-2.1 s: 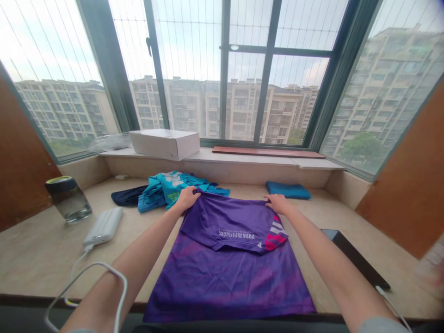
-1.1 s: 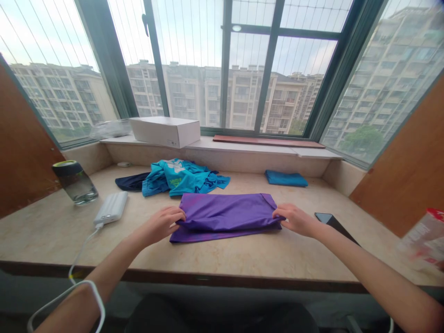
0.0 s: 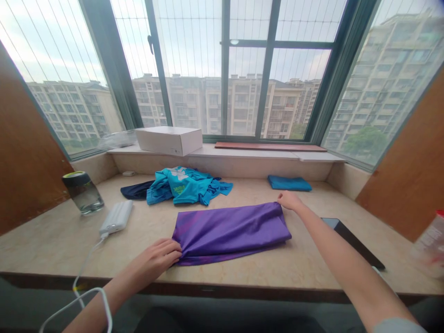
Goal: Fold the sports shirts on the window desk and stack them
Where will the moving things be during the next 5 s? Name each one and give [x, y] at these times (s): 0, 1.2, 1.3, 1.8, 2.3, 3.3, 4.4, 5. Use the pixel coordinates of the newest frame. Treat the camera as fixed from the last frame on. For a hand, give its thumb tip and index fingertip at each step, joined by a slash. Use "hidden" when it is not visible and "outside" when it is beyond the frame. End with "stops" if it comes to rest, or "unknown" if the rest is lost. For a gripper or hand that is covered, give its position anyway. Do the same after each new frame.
purple sports shirt: [231, 232] [229, 227] [231, 223] [231, 233] [236, 227] [233, 229] [245, 224] [244, 237]
left hand: [175, 256]/[182, 260] [173, 237]/[178, 235] [169, 226]/[172, 223] [191, 218]/[190, 209] [201, 234]/[200, 221] [195, 253]/[205, 245] [217, 258]/[228, 254] [218, 297]/[230, 282]
right hand: [276, 198]/[277, 200] [285, 223]/[279, 222] [289, 210]/[284, 209] [270, 213]/[267, 202] [296, 202]/[294, 203] [257, 224]/[252, 216] [252, 271]/[242, 268] [278, 296]/[259, 288]

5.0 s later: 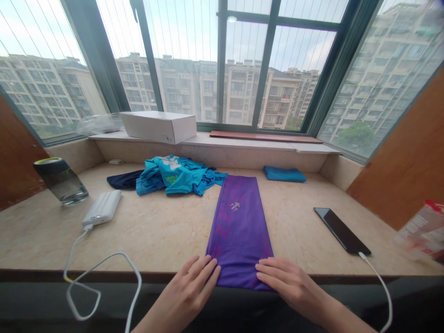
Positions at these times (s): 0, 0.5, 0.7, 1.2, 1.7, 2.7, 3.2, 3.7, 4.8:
purple sports shirt: [239, 228] [242, 236] [239, 227] [235, 210] [220, 205] [235, 197] [235, 196] [238, 190] [239, 195]
left hand: [212, 288]/[225, 272] [210, 236]/[222, 223] [217, 192]/[221, 190] [225, 202]/[229, 196] [219, 201]/[226, 201] [224, 196]/[223, 182] [228, 203]/[231, 200] [233, 204]/[235, 207] [237, 196]/[236, 193]
right hand: [272, 284]/[254, 277] [281, 235]/[274, 233] [256, 197]/[254, 200] [244, 209]/[240, 206] [244, 229]/[235, 226] [252, 196]/[254, 184] [245, 216]/[239, 205] [244, 196]/[243, 188] [246, 192]/[247, 178]

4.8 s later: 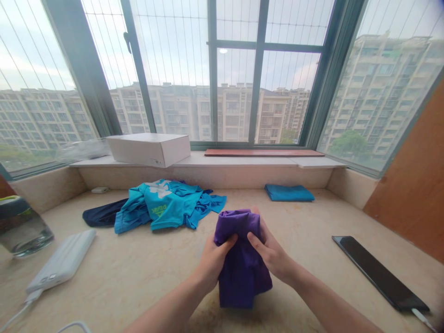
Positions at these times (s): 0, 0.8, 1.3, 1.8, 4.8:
purple sports shirt: [240, 255] [260, 215] [278, 201] [292, 190] [292, 190]
turquoise shirt with white print: [166, 202] [166, 202] [166, 202] [166, 202] [228, 247]
left hand: [239, 235]/[238, 228] [215, 221]/[221, 222] [214, 217]/[225, 230] [205, 214]/[208, 216] [191, 252]/[194, 233]
right hand: [250, 232]/[250, 207] [267, 205]/[265, 205] unknown

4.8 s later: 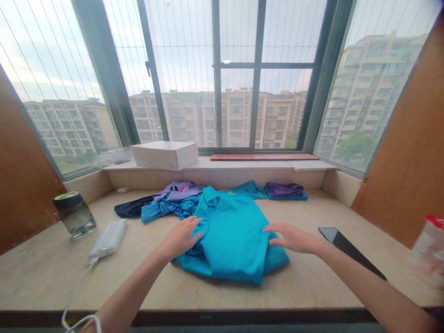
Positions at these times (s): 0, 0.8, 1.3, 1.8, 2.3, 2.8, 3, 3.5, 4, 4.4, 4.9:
turquoise shirt with white print: [231, 233] [217, 236] [238, 172] [233, 219] [237, 255] [239, 259] [240, 259] [244, 254] [239, 256] [238, 255] [244, 255]
right hand: [269, 239]/[264, 229] [294, 223]/[290, 232] [302, 106]/[296, 117] [299, 203]/[297, 209] [297, 269]/[301, 279] [254, 236]/[251, 225] [266, 217]/[263, 215] [280, 210]/[279, 208] [277, 210]/[276, 209] [282, 212]/[286, 214] [282, 207]/[283, 208]

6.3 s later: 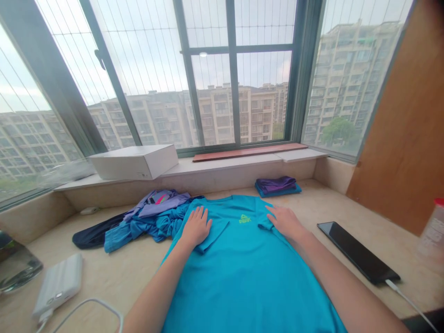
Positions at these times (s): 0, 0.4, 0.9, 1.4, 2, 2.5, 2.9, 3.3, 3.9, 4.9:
turquoise shirt with white print: [243, 265] [242, 264] [236, 266] [231, 268] [233, 270] [232, 268] [231, 266] [228, 265] [230, 270] [233, 287]
right hand: [268, 216]/[265, 210] [266, 209]/[263, 207] [244, 231]/[242, 221] [245, 219]/[245, 227] [236, 240]/[236, 226] [239, 208]/[239, 204] [242, 205]/[241, 202] [240, 198]/[240, 196] [252, 214]/[245, 205] [268, 224]/[257, 207]

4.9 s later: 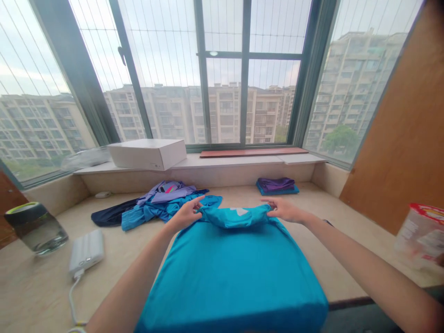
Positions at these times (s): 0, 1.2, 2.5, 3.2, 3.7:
turquoise shirt with white print: [234, 264] [236, 268] [236, 250] [230, 258] [235, 259]
left hand: [202, 215]/[206, 197] [200, 216]/[202, 212] [182, 280]/[185, 280] outside/[226, 308] [198, 329]/[220, 309]
right hand: [267, 215]/[258, 200] [266, 217]/[263, 212] [296, 272]/[290, 272] [269, 234]/[263, 233] outside/[235, 326]

